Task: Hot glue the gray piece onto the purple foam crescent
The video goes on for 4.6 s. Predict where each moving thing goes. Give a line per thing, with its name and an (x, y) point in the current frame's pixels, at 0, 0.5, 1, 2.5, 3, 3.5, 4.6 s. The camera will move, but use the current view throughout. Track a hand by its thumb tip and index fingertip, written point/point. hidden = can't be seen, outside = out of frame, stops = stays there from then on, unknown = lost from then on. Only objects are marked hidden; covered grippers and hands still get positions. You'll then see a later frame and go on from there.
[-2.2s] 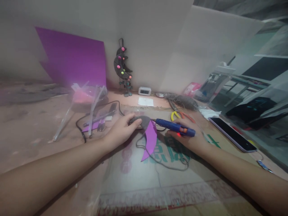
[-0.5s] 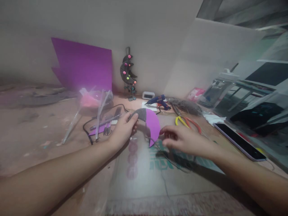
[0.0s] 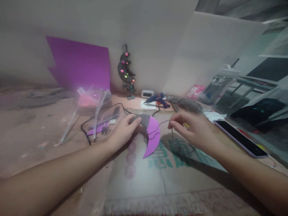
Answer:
purple foam crescent partly wrapped in gray: (152, 127) (154, 134) (155, 137) (157, 146) (159, 138) (164, 135) (166, 147)
gray yarn strand: (169, 122) (165, 134) (166, 134) (164, 131) (166, 126) hidden hidden
left hand: (142, 119)/(138, 125) (145, 123)/(141, 129) (146, 124)/(141, 131) (150, 133)/(143, 138) (148, 127)/(142, 134) (150, 128)/(145, 134) (154, 141)/(149, 145)
right hand: (172, 124)/(172, 127) (164, 131)/(159, 117) (164, 133)/(159, 121) (164, 128)/(165, 129) (167, 124)/(165, 118) (164, 132)/(170, 141) (160, 139)/(162, 142)

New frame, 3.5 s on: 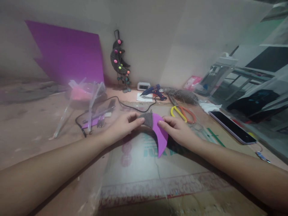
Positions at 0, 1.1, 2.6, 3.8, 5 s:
purple foam crescent partly wrapped in gray: (158, 125) (160, 136) (158, 138) (159, 134) (160, 126)
left hand: (145, 119)/(140, 125) (148, 131)/(144, 135) (148, 128)/(142, 134) (148, 127)/(143, 133) (146, 122)/(141, 130)
right hand: (158, 123)/(164, 131) (154, 129)/(156, 132) (156, 124)/(155, 126) (153, 129)/(154, 133) (152, 130)/(155, 135)

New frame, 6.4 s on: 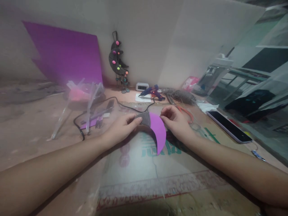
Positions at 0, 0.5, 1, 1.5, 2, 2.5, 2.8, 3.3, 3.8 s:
purple foam crescent partly wrapped in gray: (156, 123) (156, 124) (156, 123) (155, 122) (155, 115) (158, 119) (154, 112) (143, 98) (138, 96)
gray yarn strand: (161, 115) (162, 116) hidden hidden hidden (164, 114) (165, 111) (150, 128) hidden
left hand: (142, 119)/(137, 128) (142, 119)/(135, 128) (142, 120)/(135, 128) (141, 118)/(138, 127) (132, 108)/(136, 116) (138, 114)/(141, 125) (142, 119)/(138, 123) (135, 110)/(134, 113) (132, 107)/(130, 111)
right hand: (160, 117)/(163, 114) (163, 119)/(164, 116) (161, 116)/(163, 112) (158, 116)/(156, 121) (163, 120)/(155, 121) (165, 117)/(156, 111) (164, 118)/(156, 106) (160, 141)/(159, 141) unknown

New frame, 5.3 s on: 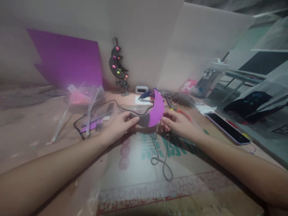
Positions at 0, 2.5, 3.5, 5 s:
blue hot glue gun: (148, 94) (157, 90) (169, 125) (168, 126)
purple foam crescent partly wrapped in gray: (155, 115) (149, 113) (146, 109) (146, 111)
gray yarn strand: (161, 162) (156, 168) stops
left hand: (139, 119)/(136, 123) (138, 117)/(134, 125) (134, 114)/(131, 124) (134, 115)/(131, 124)
right hand: (160, 118)/(159, 119) (154, 96)/(154, 96) (162, 130)/(164, 128) (160, 130)/(164, 130)

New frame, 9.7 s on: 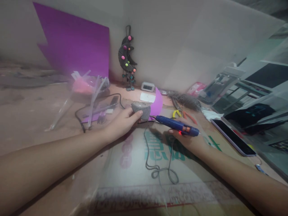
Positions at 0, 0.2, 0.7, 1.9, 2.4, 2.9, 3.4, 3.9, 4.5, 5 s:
purple foam crescent partly wrapped in gray: (155, 109) (155, 109) (154, 110) (154, 109) (155, 109) (156, 110) (156, 112) (156, 115) (157, 107) (155, 105)
left hand: (142, 112)/(137, 121) (142, 112)/(137, 121) (142, 112)/(136, 121) (142, 112)/(136, 121) (142, 113)/(136, 121) (143, 114)/(137, 122) (145, 115)/(141, 122) (146, 117)/(144, 122) (144, 113)/(139, 122) (142, 111)/(137, 120)

